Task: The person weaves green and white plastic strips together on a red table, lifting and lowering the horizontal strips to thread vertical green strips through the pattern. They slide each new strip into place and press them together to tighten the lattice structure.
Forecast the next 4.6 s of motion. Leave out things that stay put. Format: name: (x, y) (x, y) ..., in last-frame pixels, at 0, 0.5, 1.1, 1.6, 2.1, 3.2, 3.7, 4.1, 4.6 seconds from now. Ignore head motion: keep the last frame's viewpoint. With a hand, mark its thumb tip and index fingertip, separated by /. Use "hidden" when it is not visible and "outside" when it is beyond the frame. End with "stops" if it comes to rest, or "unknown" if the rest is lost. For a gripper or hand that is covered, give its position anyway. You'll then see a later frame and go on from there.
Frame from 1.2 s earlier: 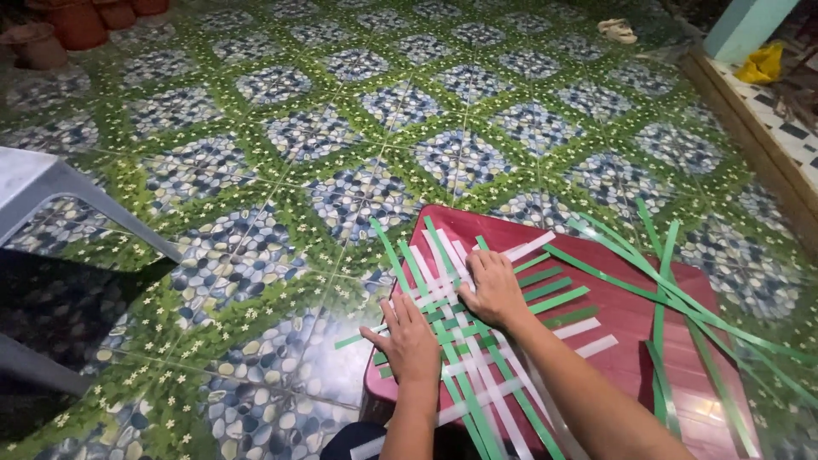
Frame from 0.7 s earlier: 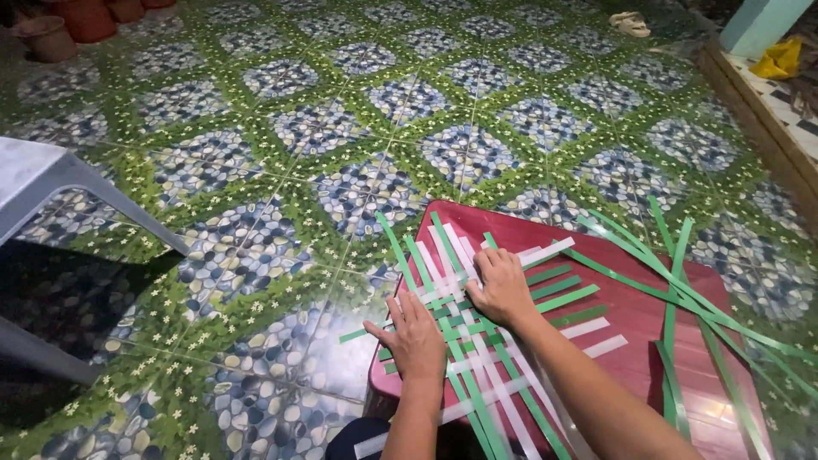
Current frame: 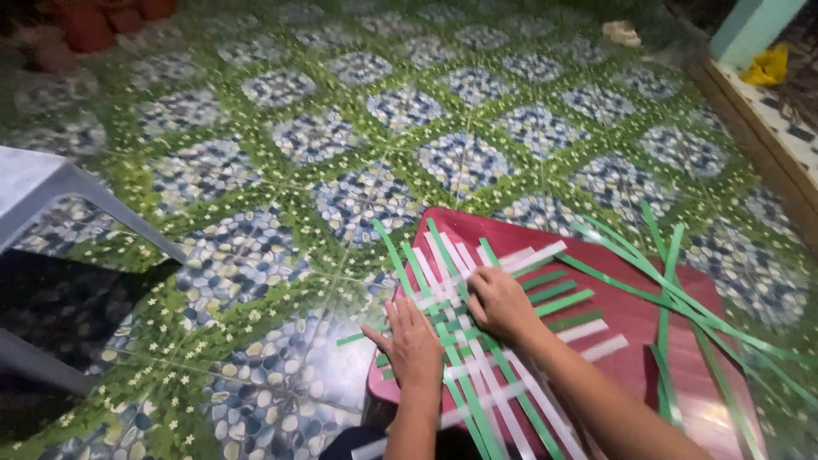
right hand: (472, 294)/(473, 292) (482, 299)/(469, 294) (477, 301)/(460, 291) (481, 303)/(459, 291) (486, 298)/(459, 279) (484, 304)/(463, 286) (480, 300)/(467, 284) (479, 298)/(471, 294) (483, 297)/(474, 297)

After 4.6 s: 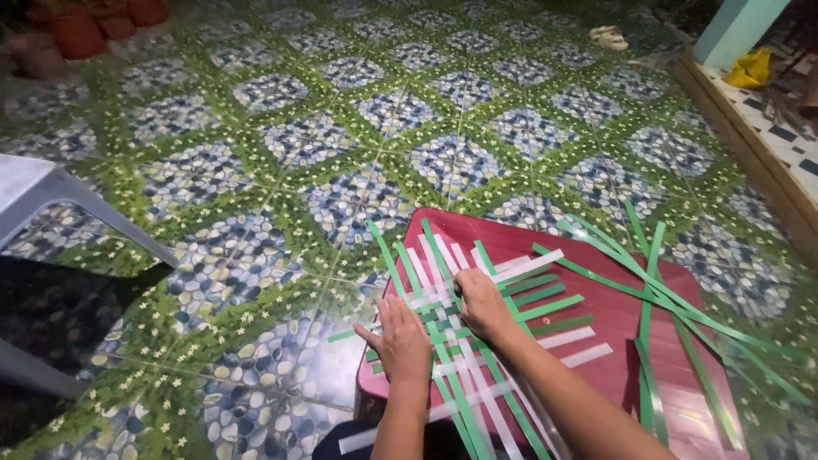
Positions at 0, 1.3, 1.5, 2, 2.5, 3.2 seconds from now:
white plastic strip: (491, 392) (481, 373) (475, 365) (482, 373) stops
right hand: (471, 294)/(462, 294) (462, 388)/(455, 314) (459, 373)/(458, 313) (470, 366)/(458, 315) (467, 350)/(461, 315) (478, 364)/(460, 317)

